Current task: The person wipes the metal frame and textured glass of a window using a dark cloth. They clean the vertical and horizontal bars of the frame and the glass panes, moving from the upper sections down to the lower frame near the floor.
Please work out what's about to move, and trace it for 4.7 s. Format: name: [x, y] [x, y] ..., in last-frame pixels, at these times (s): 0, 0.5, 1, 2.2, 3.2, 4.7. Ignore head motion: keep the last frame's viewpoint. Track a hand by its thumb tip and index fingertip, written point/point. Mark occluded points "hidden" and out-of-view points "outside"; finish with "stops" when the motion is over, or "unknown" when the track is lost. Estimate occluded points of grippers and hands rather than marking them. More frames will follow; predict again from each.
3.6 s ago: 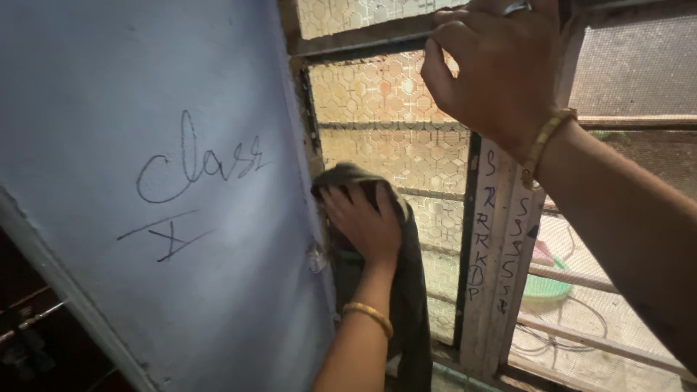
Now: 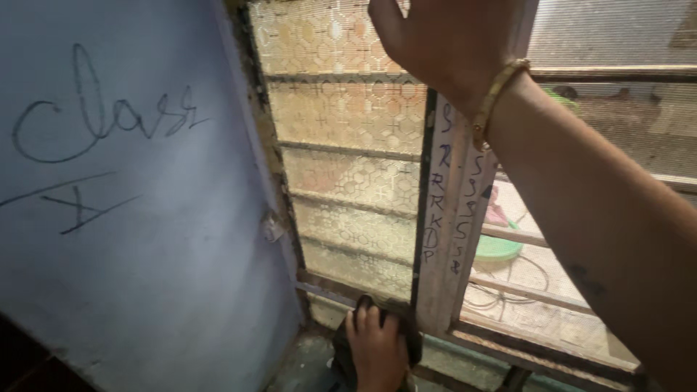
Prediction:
dark olive cloth: [376, 332] [352, 330] [363, 332] [365, 343] [428, 375] [477, 384]
left hand: [404, 337]/[393, 313] [337, 297]/[315, 287] [381, 320]/[361, 301] [393, 334]/[372, 314] [503, 382]/[495, 362] outside/[549, 355]

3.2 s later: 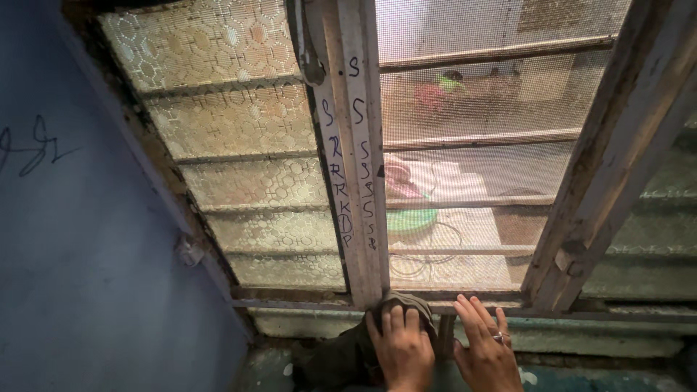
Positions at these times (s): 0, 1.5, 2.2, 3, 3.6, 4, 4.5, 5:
dark olive cloth: [365, 343] [405, 337] [489, 352] [491, 342] [468, 335] [460, 335] [485, 344] [463, 347]
left hand: [424, 329]/[415, 315] [475, 320]/[454, 297] [544, 327]/[529, 313] [554, 326]/[531, 309] [479, 319]/[459, 307] [466, 312]/[444, 304] [554, 331]/[533, 309] [499, 341]/[469, 312]
right hand: [457, 341]/[461, 303] [526, 338]/[532, 298] [604, 327]/[625, 301] [592, 319]/[605, 296] [589, 320]/[599, 297] stops

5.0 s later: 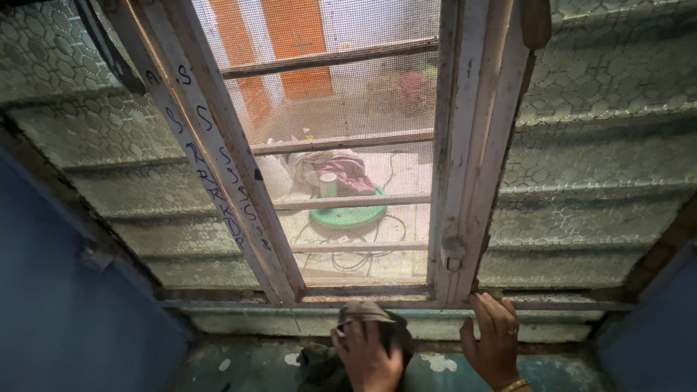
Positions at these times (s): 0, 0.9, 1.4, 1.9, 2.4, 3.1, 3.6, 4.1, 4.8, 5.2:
dark olive cloth: [359, 346] [355, 353] [380, 350] [366, 353] [373, 353] [397, 347] [390, 349] [397, 353] [390, 364] [394, 349]
left hand: [397, 338]/[368, 311] [414, 335]/[373, 320] [456, 358]/[435, 325] [426, 347]/[399, 325] [422, 357]/[409, 329] [440, 339]/[434, 315] [430, 335]/[421, 315] [441, 338]/[429, 316] [432, 353]/[418, 331] [445, 338]/[430, 318]
right hand: [468, 318]/[473, 296] [467, 314]/[473, 293] [466, 316]/[470, 295] [463, 319]/[469, 296] [425, 369]/[420, 349] [445, 351]/[453, 318] [441, 360]/[442, 315] [442, 357]/[456, 320] [446, 379]/[448, 334] [447, 351]/[461, 321]

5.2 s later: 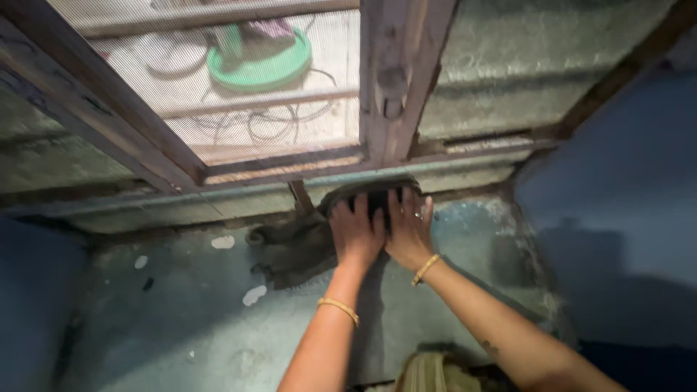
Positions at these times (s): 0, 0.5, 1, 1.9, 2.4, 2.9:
dark olive cloth: [325, 232] [325, 227] [324, 223] [339, 237] [330, 232] [342, 233]
left hand: [378, 211]/[362, 194] [376, 190]/[369, 180] [367, 196]/[358, 193] [395, 231]/[388, 210] [347, 214]/[328, 205] [380, 227]/[378, 210]
right hand: [380, 222]/[394, 190] [377, 195]/[394, 176] [377, 195]/[395, 181] [404, 204]/[429, 194] [359, 218]/[368, 199] [390, 206]/[408, 194]

